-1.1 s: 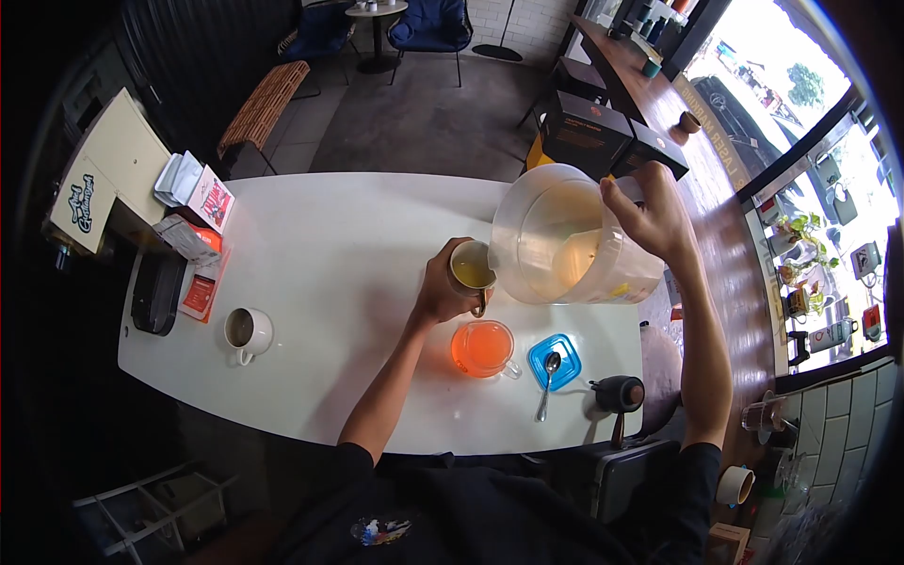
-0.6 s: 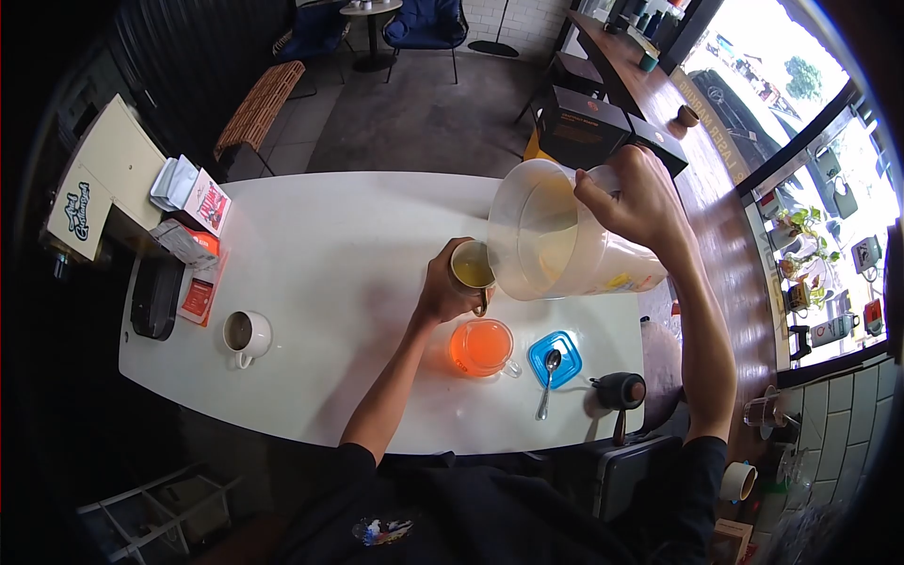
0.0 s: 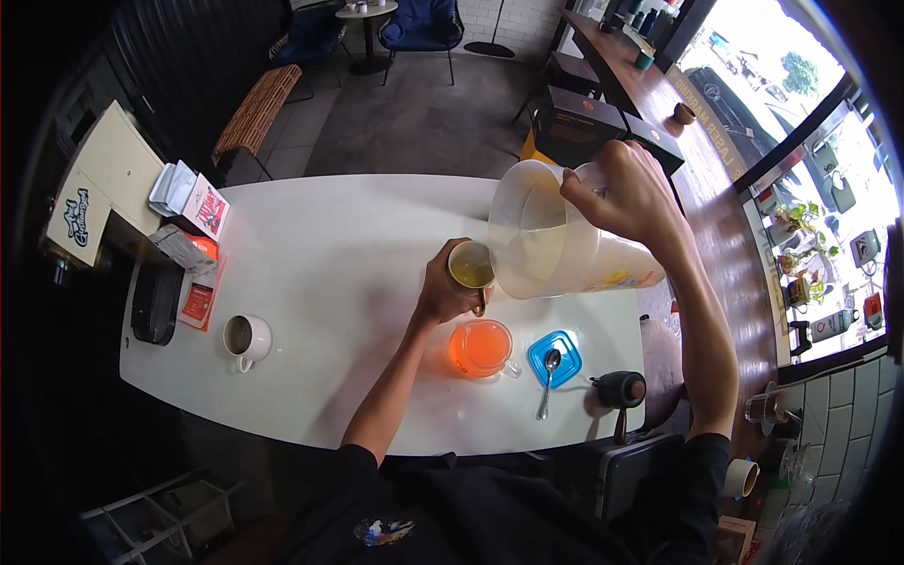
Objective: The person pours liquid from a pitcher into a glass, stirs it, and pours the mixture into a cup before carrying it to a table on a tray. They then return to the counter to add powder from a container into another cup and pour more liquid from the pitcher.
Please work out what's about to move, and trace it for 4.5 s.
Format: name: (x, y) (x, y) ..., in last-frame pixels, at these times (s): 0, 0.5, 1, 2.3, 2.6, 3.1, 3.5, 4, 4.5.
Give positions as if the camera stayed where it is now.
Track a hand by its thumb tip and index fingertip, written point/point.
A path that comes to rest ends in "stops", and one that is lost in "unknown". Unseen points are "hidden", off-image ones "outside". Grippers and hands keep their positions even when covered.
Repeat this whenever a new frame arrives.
translucent plastic pitcher: (571, 237) (572, 240) (572, 240) (577, 241) (573, 240) (572, 240) (581, 244) (615, 249) (602, 242)
brown mug of yellow-green drink: (472, 271) (472, 272) (472, 272) (475, 273) (475, 274) (473, 274) (468, 272) (433, 296) (379, 348)
right hand: (566, 181)/(602, 192) (565, 184)/(601, 192) (563, 181)/(604, 192) (582, 186)/(613, 199) (572, 185)/(605, 195) (578, 187)/(609, 197) (641, 196)/(646, 202) (686, 242)/(672, 267) (674, 257)/(656, 270)

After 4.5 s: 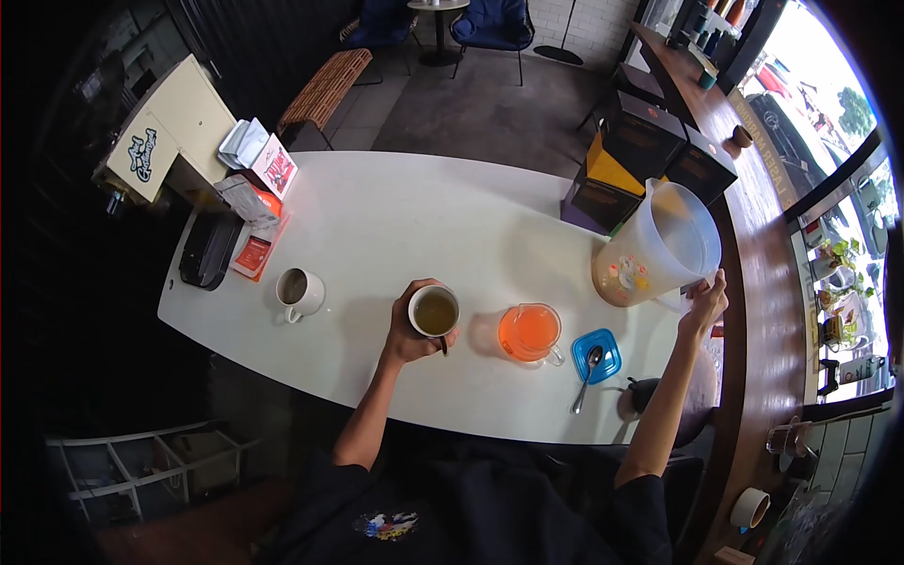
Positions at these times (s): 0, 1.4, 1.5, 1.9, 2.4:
brown mug of yellow-green drink: (434, 314) (428, 338) stops
left hand: (459, 330)/(444, 289) (432, 368)/(446, 325) (434, 370)/(446, 322) (414, 362)/(431, 312) (395, 343)/(413, 315)
right hand: (720, 269)/(703, 281) (530, 378)/(547, 376) (499, 377)/(518, 370) (421, 362)/(451, 326) (402, 347)/(431, 317)

